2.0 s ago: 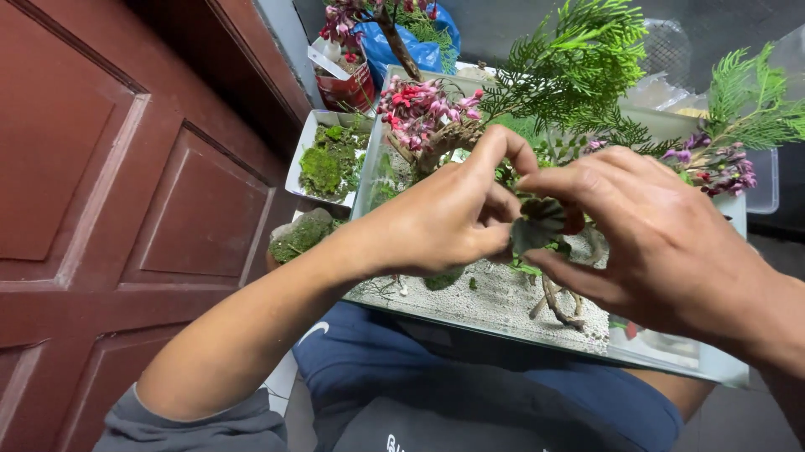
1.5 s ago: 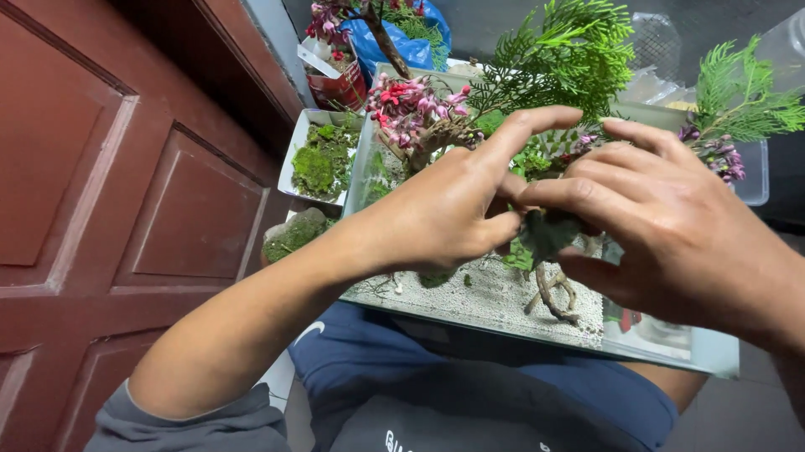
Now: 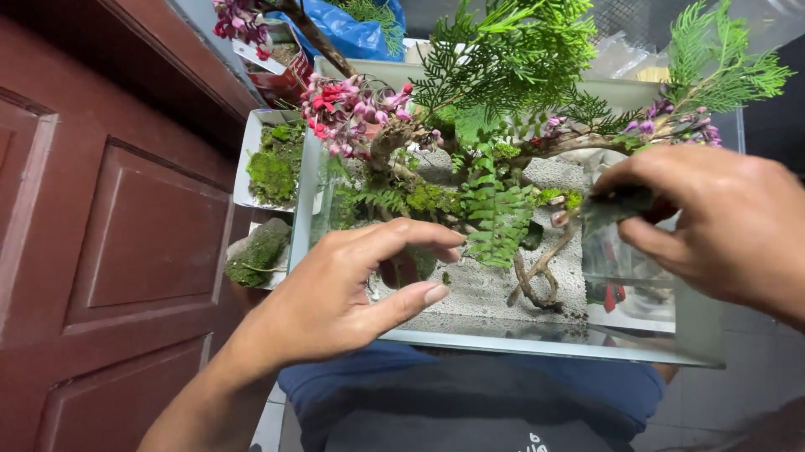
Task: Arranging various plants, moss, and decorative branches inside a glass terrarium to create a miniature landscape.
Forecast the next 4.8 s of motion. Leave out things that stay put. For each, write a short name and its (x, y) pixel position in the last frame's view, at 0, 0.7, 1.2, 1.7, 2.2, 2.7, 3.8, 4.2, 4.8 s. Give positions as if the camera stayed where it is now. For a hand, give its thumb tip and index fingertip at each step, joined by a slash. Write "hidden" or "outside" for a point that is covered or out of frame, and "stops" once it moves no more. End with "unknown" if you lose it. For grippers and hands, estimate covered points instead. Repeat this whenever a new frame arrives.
dark begonia leaf cutting: (616, 206) (553, 168) (516, 174) (514, 181) (513, 184) (521, 184) (537, 184) (548, 180) (550, 181)
right hand: (623, 218)/(605, 186) (582, 166)/(583, 154) (542, 155)/(538, 157) (536, 167)/(533, 167) (544, 167)/(534, 171) (527, 205)/(539, 156) (587, 207)/(565, 174) (591, 210)/(567, 161) (587, 221)/(592, 195)

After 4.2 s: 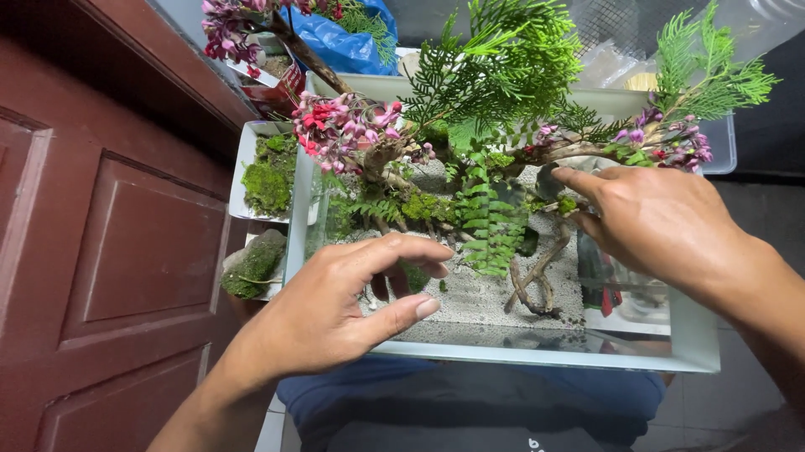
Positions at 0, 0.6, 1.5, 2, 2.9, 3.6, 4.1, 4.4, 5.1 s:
dark begonia leaf cutting: (543, 185) (545, 185) (548, 183) (563, 184) (543, 187) (546, 184) (546, 184) (546, 184) (525, 190)
left hand: (432, 305)/(448, 260) (430, 305)/(449, 262) (432, 306)/(447, 260) (430, 307)/(449, 261) (430, 308)/(448, 261) (437, 301)/(452, 255) (507, 290)/(526, 238) (508, 283)/(511, 255) (478, 273)/(475, 275)
right hand: (586, 214)/(561, 166) (583, 225)/(586, 198) (582, 226)/(577, 191) (580, 213)/(572, 191) (578, 212)/(585, 207) (642, 220)/(639, 202) (618, 235)/(613, 206) (656, 218)/(649, 196) (523, 244)/(539, 180)

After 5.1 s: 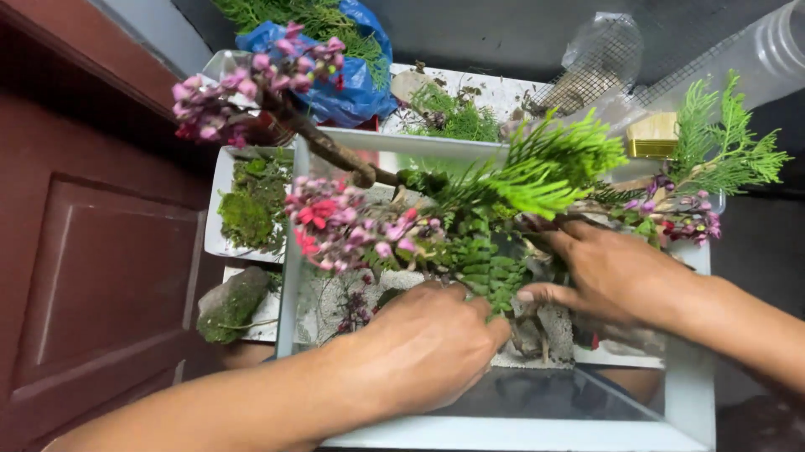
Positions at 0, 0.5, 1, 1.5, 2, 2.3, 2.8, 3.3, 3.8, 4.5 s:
dark begonia leaf cutting: (522, 230) (520, 230) (518, 232) (516, 233) (514, 241) (513, 240) stops
left hand: (482, 345)/(477, 341) (474, 343)/(469, 338) (468, 338)/(465, 335) (465, 338)/(461, 332) (463, 337)/(460, 328) (462, 336)/(457, 331) (461, 337)/(458, 330) stops
right hand: (522, 296)/(537, 223) (505, 288)/(555, 272) (508, 275)/(539, 252) (509, 280)/(529, 236) (514, 282)/(555, 253) (515, 281)/(559, 254) (526, 285)/(556, 255) (547, 271)/(556, 261) (550, 275)/(545, 253) (541, 239)/(539, 246)

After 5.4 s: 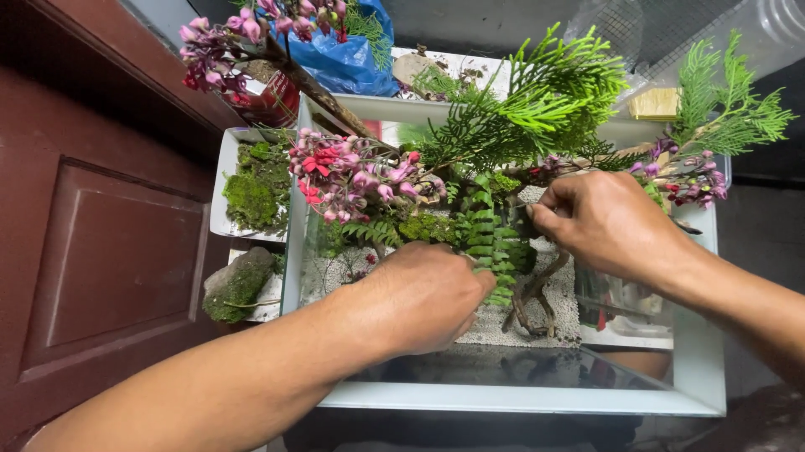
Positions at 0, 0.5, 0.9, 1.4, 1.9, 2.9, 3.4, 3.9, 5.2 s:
left hand: (461, 299)/(460, 299) (465, 301)/(459, 300) (463, 300)/(458, 302) (469, 304)/(466, 293) (477, 304)/(471, 285) (469, 308)/(463, 288) (472, 308)/(466, 289) (475, 314)/(469, 293) (479, 304)/(460, 285)
right hand: (534, 210)/(556, 230) (536, 217)/(551, 237) (569, 224)/(596, 220) (543, 240)/(551, 233) (548, 208)/(557, 214) (554, 209)/(576, 201) (549, 219)/(556, 188) (611, 218)/(611, 218) (585, 238)/(599, 234)

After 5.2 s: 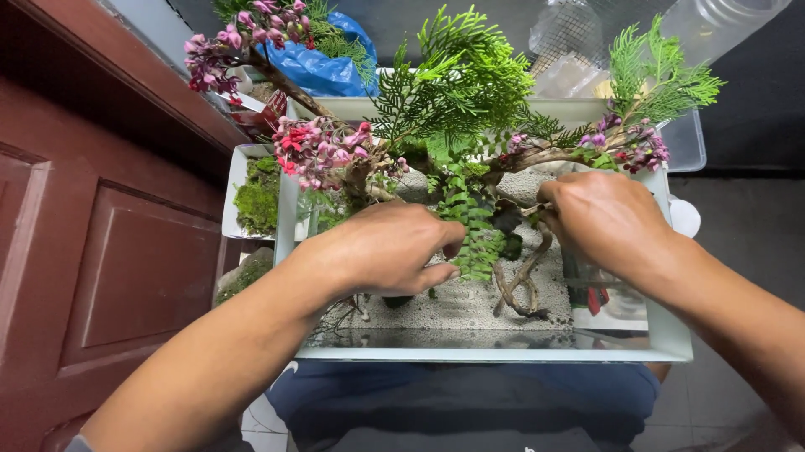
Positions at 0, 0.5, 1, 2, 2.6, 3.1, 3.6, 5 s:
left hand: (451, 273)/(436, 259) (448, 276)/(433, 259) (447, 275)/(431, 259) (449, 273)/(430, 258) (458, 264)/(441, 245) (400, 287)/(398, 260) (374, 255)/(373, 242) (393, 283)/(389, 245)
right hand: (556, 216)/(568, 210) (535, 234)/(562, 206) (543, 218)/(570, 217) (551, 209)/(568, 222) (544, 217)/(548, 195) (505, 236)/(503, 219) (445, 280)/(462, 275) (427, 252)/(423, 244)

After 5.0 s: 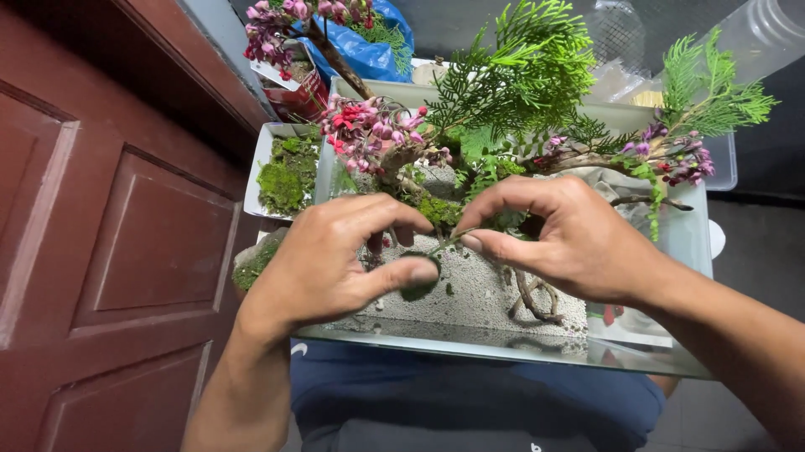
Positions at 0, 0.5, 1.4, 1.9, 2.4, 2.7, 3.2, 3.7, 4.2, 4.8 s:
thin stem with white bud: (447, 245) (444, 232) (440, 220) (451, 231) (440, 237) (451, 246) (472, 261) (573, 254) (615, 225) (615, 196)
left hand: (432, 270)/(426, 232) (426, 254)/(417, 247) (406, 235)/(398, 241) (421, 245)/(430, 233) (425, 251)/(423, 236) (423, 251)/(419, 240) (432, 260)/(437, 222) (436, 260)/(435, 225) stops
right hand: (466, 243)/(460, 235) (481, 212)/(450, 201) (492, 229)/(483, 218) (526, 215)/(476, 187) (452, 255)/(433, 217) (453, 271)/(424, 237) (493, 259)/(489, 244) (613, 261)/(602, 244) (657, 221)/(647, 207) (666, 195)/(649, 180)

